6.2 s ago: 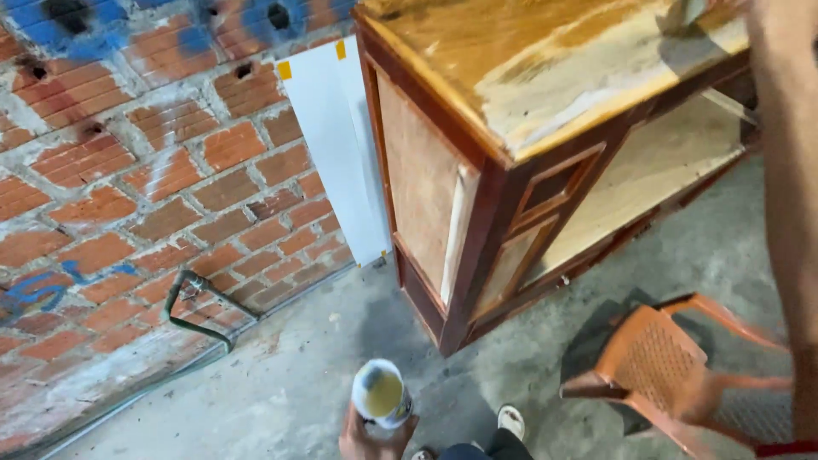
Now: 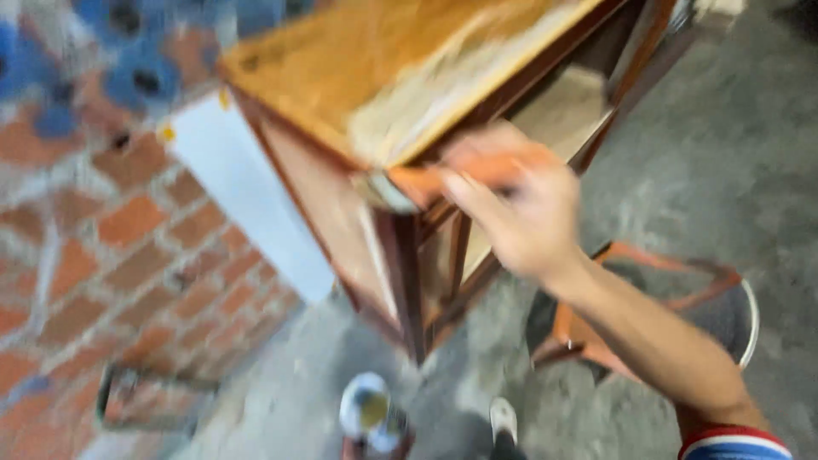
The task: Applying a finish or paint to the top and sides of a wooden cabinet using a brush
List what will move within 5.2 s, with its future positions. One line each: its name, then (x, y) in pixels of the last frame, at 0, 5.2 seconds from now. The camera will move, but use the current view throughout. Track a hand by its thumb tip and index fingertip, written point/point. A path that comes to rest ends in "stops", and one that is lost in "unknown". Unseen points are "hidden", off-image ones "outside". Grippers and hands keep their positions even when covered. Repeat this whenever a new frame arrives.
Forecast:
orange-handled paintbrush: (441, 179) (484, 10)
right hand: (452, 181)/(451, 181) outside

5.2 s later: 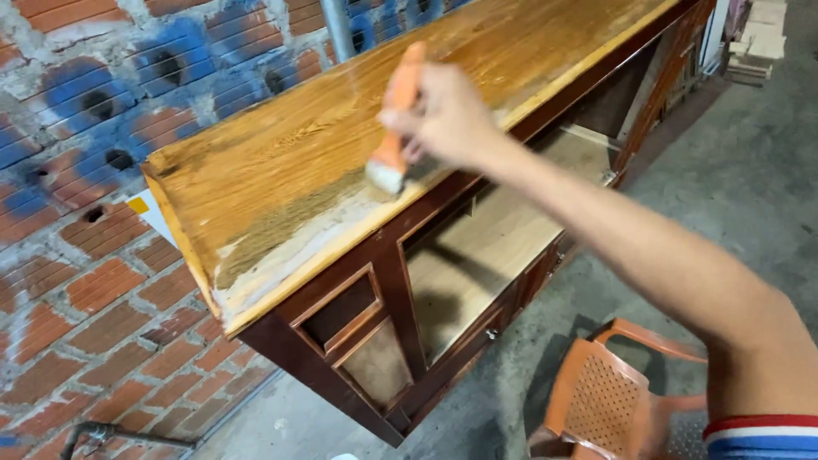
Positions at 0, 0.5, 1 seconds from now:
orange-handled paintbrush: (397, 124) (552, 70) (326, 346)
right hand: (385, 112)/(387, 112) (543, 62)/(545, 59) (337, 341)/(354, 312)

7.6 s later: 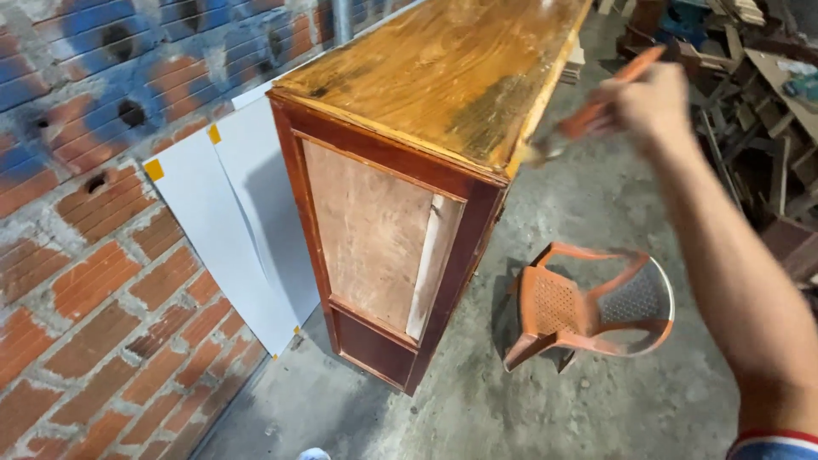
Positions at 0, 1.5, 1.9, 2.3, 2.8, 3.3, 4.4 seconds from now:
orange-handled paintbrush: (588, 112) (561, 43) (534, 60) (556, 55) (552, 196) (482, 319) (278, 307)
labelled plastic cup of varnish: hidden hidden hidden hidden (464, 419) (387, 451) (286, 354)
right hand: (591, 94)/(591, 100) (563, 39)/(559, 42) (534, 42)/(533, 50) (560, 56)/(556, 60) (570, 193)/(579, 194) (489, 324)/(490, 319) (270, 310)/(277, 310)

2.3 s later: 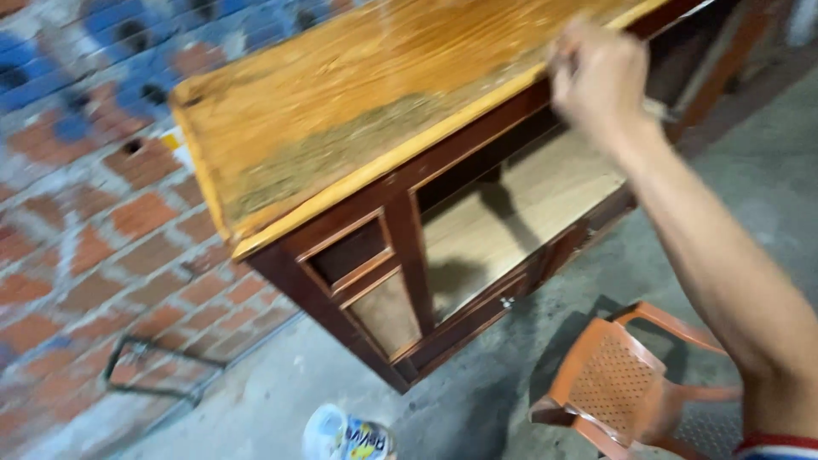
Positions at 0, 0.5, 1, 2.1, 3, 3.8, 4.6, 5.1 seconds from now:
orange-handled paintbrush: (564, 59) (468, 277) (455, 367) (140, 298) (219, 286) (277, 278) (297, 294) (242, 205)
labelled plastic cup of varnish: hidden outside (254, 452) (207, 328) (229, 281) (209, 279) (204, 279) (211, 278)
right hand: (572, 61)/(561, 68) (500, 281)/(501, 290) (459, 376)/(463, 371) (134, 298)/(140, 300) (208, 306)/(202, 317) (276, 280)/(281, 276) (296, 296)/(301, 293) (227, 223)/(240, 220)

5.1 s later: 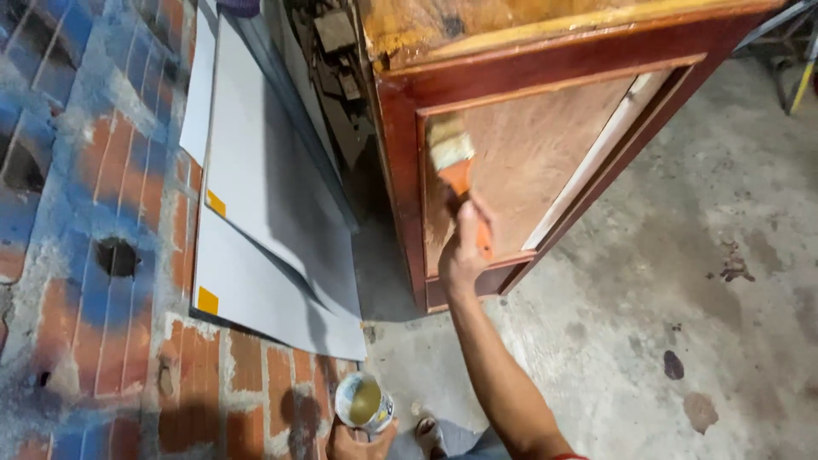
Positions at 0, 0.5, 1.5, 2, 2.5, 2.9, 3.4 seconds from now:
orange-handled paintbrush: (458, 183) (472, 196) (486, 207) (460, 274) (470, 327) (421, 331) (434, 334)
labelled plastic cup of varnish: (363, 402) (362, 394) (372, 383) (391, 353) (401, 331) stops
left hand: (394, 420)/(356, 410) (389, 407)/(348, 398) (400, 402)/(363, 382) (408, 371)/(377, 354) (405, 345)/(381, 322) (402, 347)/(381, 319) (411, 347)/(384, 326)
right hand: (469, 211)/(471, 196) (480, 212)/(479, 206) (501, 210)/(492, 213) (466, 275)/(461, 273) (463, 327)/(474, 321) (417, 325)/(416, 331) (433, 323)/(436, 332)

